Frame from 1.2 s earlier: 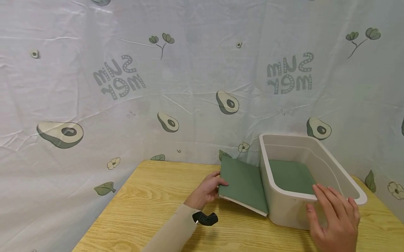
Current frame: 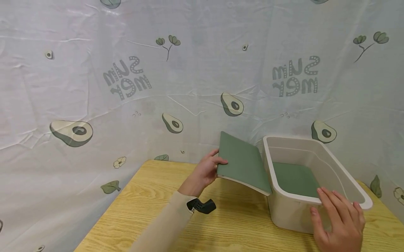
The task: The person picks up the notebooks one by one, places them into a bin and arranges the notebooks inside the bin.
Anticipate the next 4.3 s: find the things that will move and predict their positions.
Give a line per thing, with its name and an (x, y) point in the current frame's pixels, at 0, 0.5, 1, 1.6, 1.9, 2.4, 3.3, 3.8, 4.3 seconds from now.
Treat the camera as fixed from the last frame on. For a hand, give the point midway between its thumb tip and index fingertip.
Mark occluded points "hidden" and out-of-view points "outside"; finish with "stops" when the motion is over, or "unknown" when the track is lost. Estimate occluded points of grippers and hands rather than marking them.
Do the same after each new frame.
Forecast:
green notebook: (242, 162) (241, 148) (248, 145) (255, 152) (262, 156) (272, 159) (291, 167) (298, 170) (302, 180)
left hand: (222, 153) (219, 141) (224, 138) (232, 145) (237, 148) (248, 150) (279, 158) (290, 165) (298, 172)

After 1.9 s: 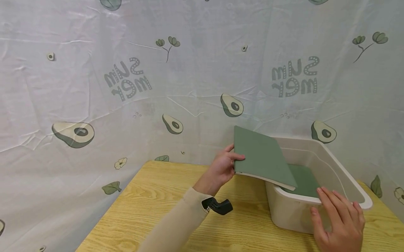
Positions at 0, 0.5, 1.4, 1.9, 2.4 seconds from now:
green notebook: (262, 156) (272, 159) (290, 168) (298, 170) (302, 180)
left hand: (237, 149) (248, 150) (279, 158) (290, 166) (298, 172)

